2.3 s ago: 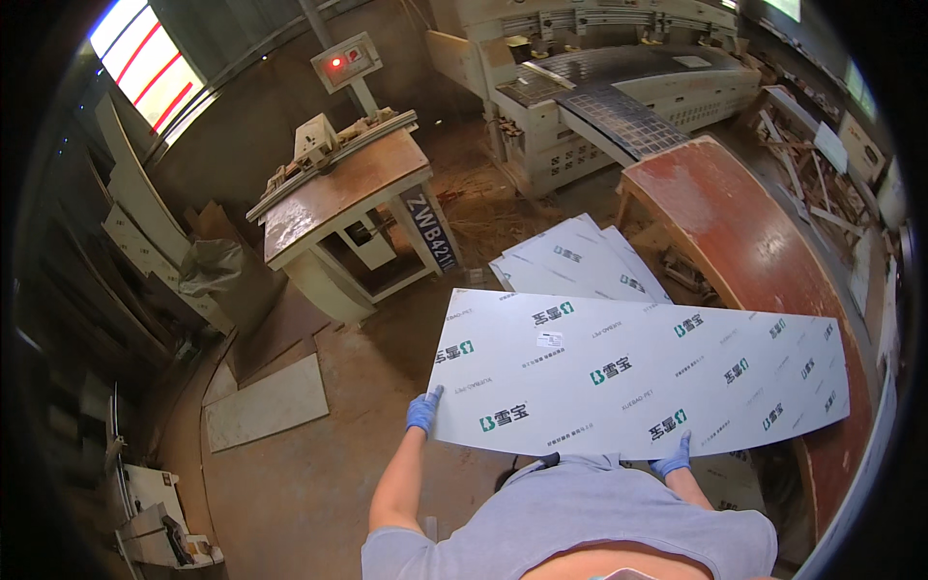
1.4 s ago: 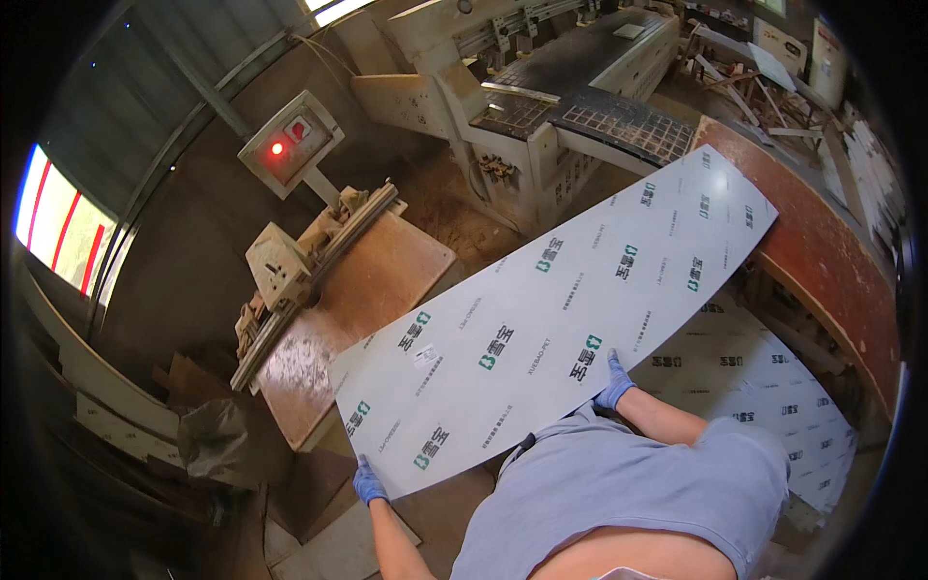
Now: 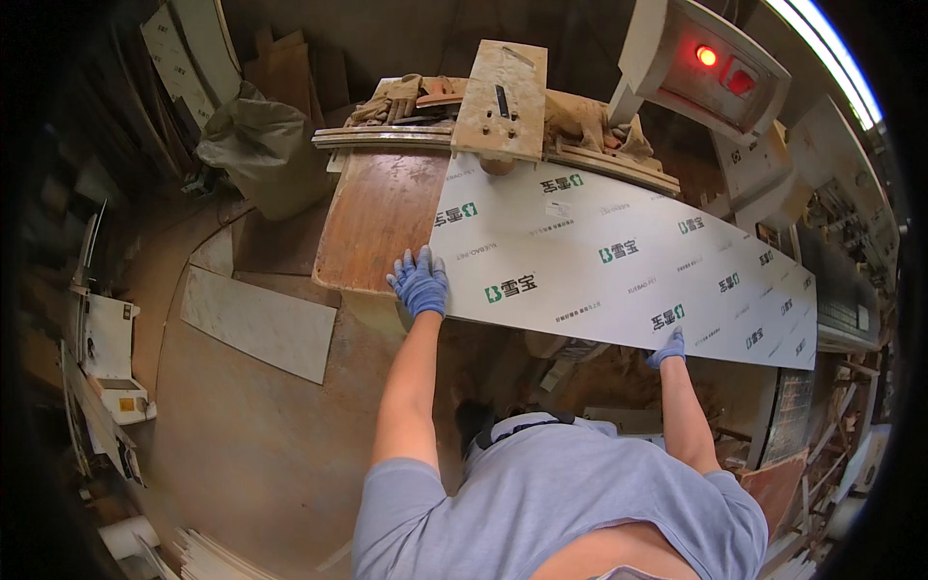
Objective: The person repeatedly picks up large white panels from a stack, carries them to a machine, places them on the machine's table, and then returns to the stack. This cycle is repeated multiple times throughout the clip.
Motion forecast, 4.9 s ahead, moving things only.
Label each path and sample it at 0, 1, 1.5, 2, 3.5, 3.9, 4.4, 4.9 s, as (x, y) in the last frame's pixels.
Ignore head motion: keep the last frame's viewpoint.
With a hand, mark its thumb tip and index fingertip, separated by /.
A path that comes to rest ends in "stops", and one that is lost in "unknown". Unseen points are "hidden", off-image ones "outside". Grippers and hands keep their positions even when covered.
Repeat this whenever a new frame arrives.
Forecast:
long white panel with green logos: (660, 268) (665, 267) (664, 265) (683, 274) (689, 267) (671, 272) (672, 270) (684, 276)
left hand: (437, 261)/(421, 248) (433, 263)/(420, 248) (428, 263)/(417, 250) (414, 257)/(403, 247) (412, 262)/(405, 253) (416, 271)/(408, 256) (419, 272)/(410, 259) (417, 321)/(391, 331)
right hand: (678, 323)/(660, 318) (668, 329)/(662, 349) (665, 331)/(664, 345) (654, 324)/(651, 343) (662, 330)/(657, 352) (663, 334)/(661, 355) (663, 339)/(665, 354) (696, 353)/(687, 354)

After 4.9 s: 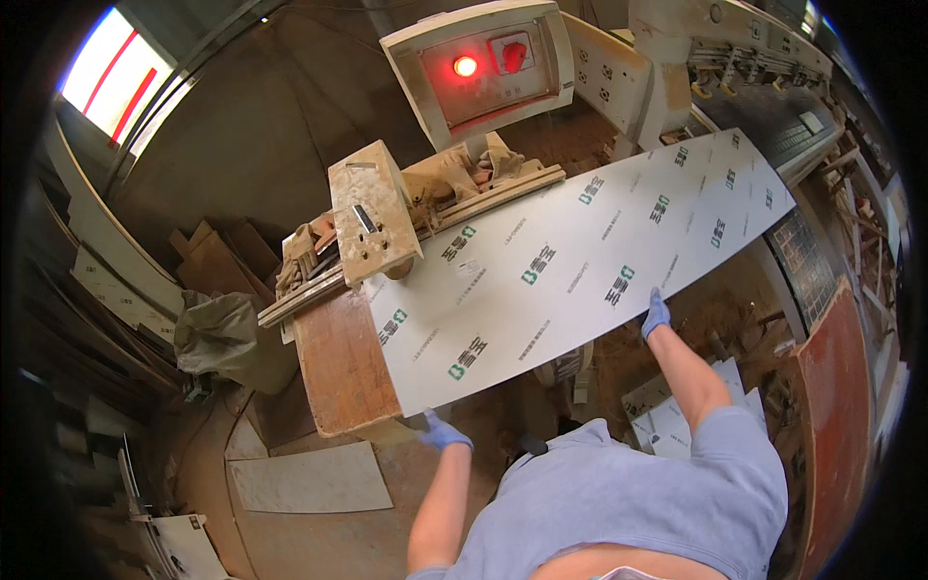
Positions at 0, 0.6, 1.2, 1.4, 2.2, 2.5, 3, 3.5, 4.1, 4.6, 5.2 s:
long white panel with green logos: (602, 239) (530, 346) (394, 368) (370, 371) (309, 369) (302, 370) stops
left hand: (427, 408)/(416, 421) (418, 445)/(430, 431) (406, 437)/(415, 428) (375, 436)/(387, 416) (318, 432)/(311, 429) (295, 434)/(300, 423) (306, 433)/(320, 439) stops
right hand: (651, 285)/(644, 286) (707, 344)/(688, 338) (581, 356)/(597, 338) (594, 341)/(624, 317) (455, 360)/(489, 326) (447, 363)/(480, 329) (457, 359)/(487, 325) stops

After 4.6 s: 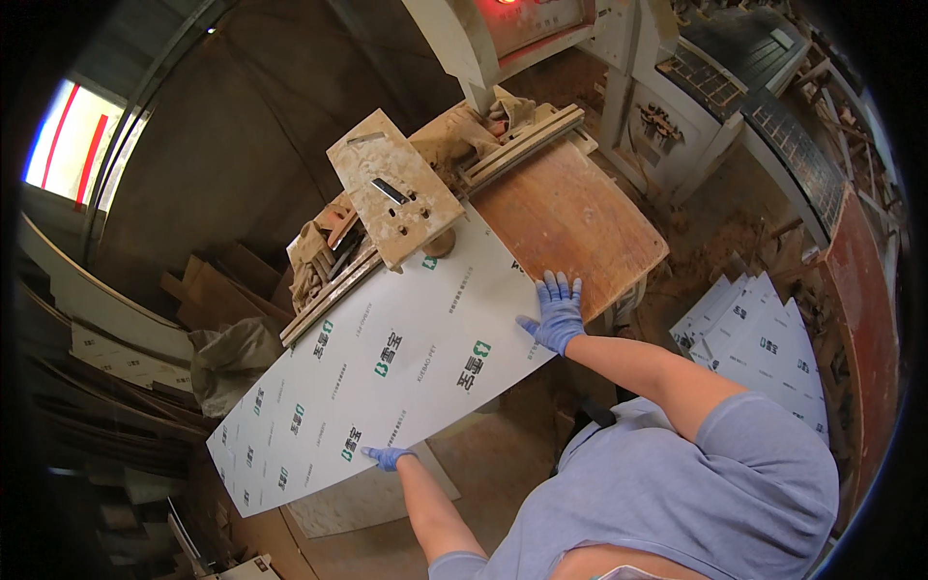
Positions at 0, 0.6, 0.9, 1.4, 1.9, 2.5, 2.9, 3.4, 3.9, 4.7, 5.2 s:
long white panel with green logos: (348, 384) (347, 382) (348, 383) (348, 386) (354, 384) (410, 365) (489, 333) (515, 316) (548, 321) (576, 263) (590, 270)
left hand: (362, 443)/(380, 441) (363, 443)/(381, 442) (364, 442)/(382, 442) (364, 444)/(380, 444) (358, 450)/(366, 434) (395, 453)/(415, 432) (436, 414)/(430, 405) (387, 372)/(367, 358) (385, 280)/(379, 269) (442, 119)/(438, 120) (470, 104)/(483, 102)

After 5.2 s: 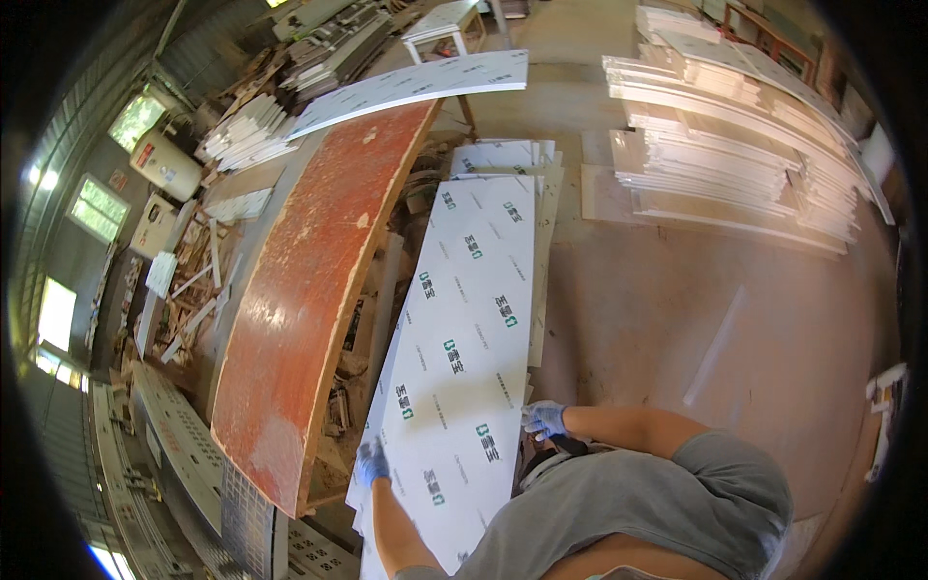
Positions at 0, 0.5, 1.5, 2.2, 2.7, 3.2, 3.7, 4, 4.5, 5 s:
long white panel with green logos: (452, 370) (448, 339) stops
long white panel with green logos: (406, 84) (406, 84) (406, 84) (438, 81) (444, 113) (453, 109) (447, 130) (448, 184) (473, 274) (520, 284)
left hand: (377, 438)/(369, 445) (543, 365)/(535, 365) (550, 166)/(546, 175) (546, 226)/(549, 233) (509, 165)/(505, 178) (520, 152)/(520, 160) (526, 175)/(528, 183) (561, 277)/(560, 283) (612, 429)/(623, 429) (731, 439)/(732, 428)
right hand: (521, 415)/(518, 411) (656, 357)/(655, 359) (582, 141)/(583, 149) (528, 99)/(532, 103) (523, 142)/(525, 151) (543, 110)/(543, 115) (549, 169)/(548, 176) (500, 169)/(499, 184) (499, 217)/(498, 243) (547, 200)/(551, 236)

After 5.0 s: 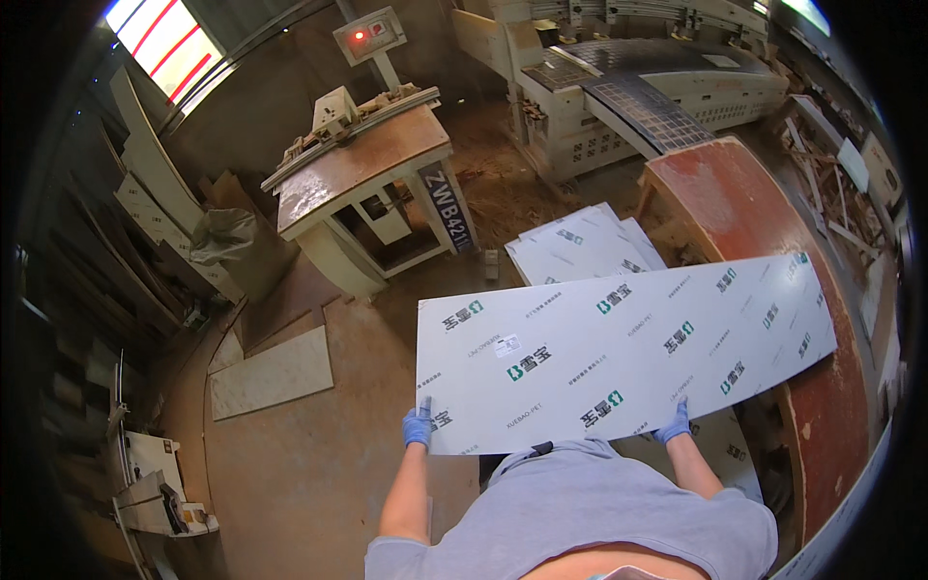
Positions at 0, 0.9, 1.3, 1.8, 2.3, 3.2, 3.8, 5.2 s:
long white panel with green logos: (638, 348) (446, 174) (448, 137) (433, 118) (440, 127) (456, 155) (429, 122) (447, 116)
left hand: (428, 398)/(428, 416) (304, 225)/(307, 244) (314, 217)/(317, 231) (300, 183)/(292, 180) (304, 176)/(296, 174) unknown
right hand: (686, 395)/(659, 389) (507, 232)/(493, 230) (503, 183)/(489, 185) (496, 169)/(483, 177) (503, 173)/(492, 179) (469, 172)/(478, 193) (467, 177)/(478, 196) (459, 173)/(471, 198)

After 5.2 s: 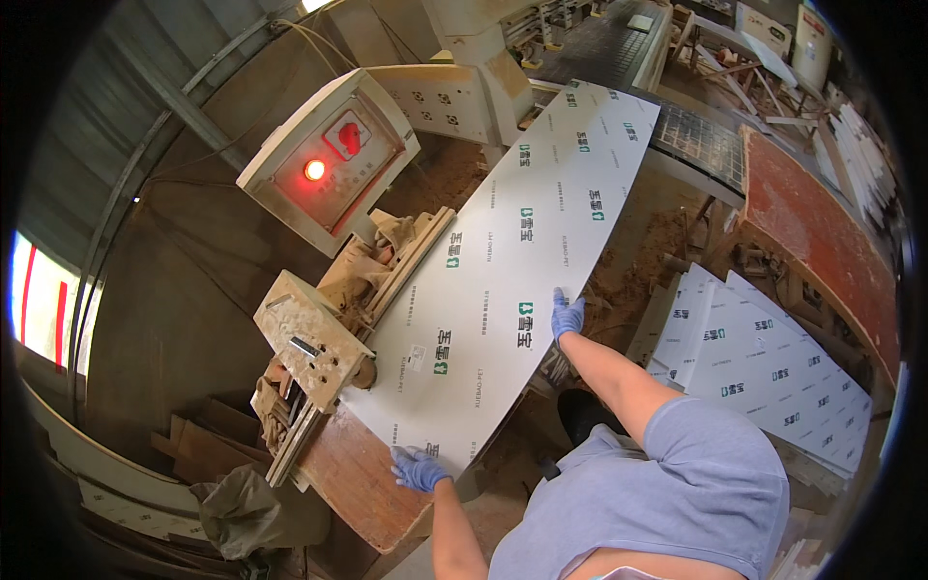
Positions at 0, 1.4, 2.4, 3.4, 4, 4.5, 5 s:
long white panel with green logos: (508, 254) (501, 266) (520, 294) (406, 455) (357, 487) (344, 495) (336, 507)
left hand: (410, 449)/(394, 449) (411, 449)/(396, 449) (499, 431)/(506, 420) (431, 526)/(434, 509) (380, 551)/(387, 539) (363, 566)/(370, 552) (371, 549)/(382, 557)
right hand: (555, 288)/(576, 295) (556, 288)/(581, 295) (589, 303)/(583, 311) (532, 399)/(531, 385) (488, 393)/(498, 351) unknown

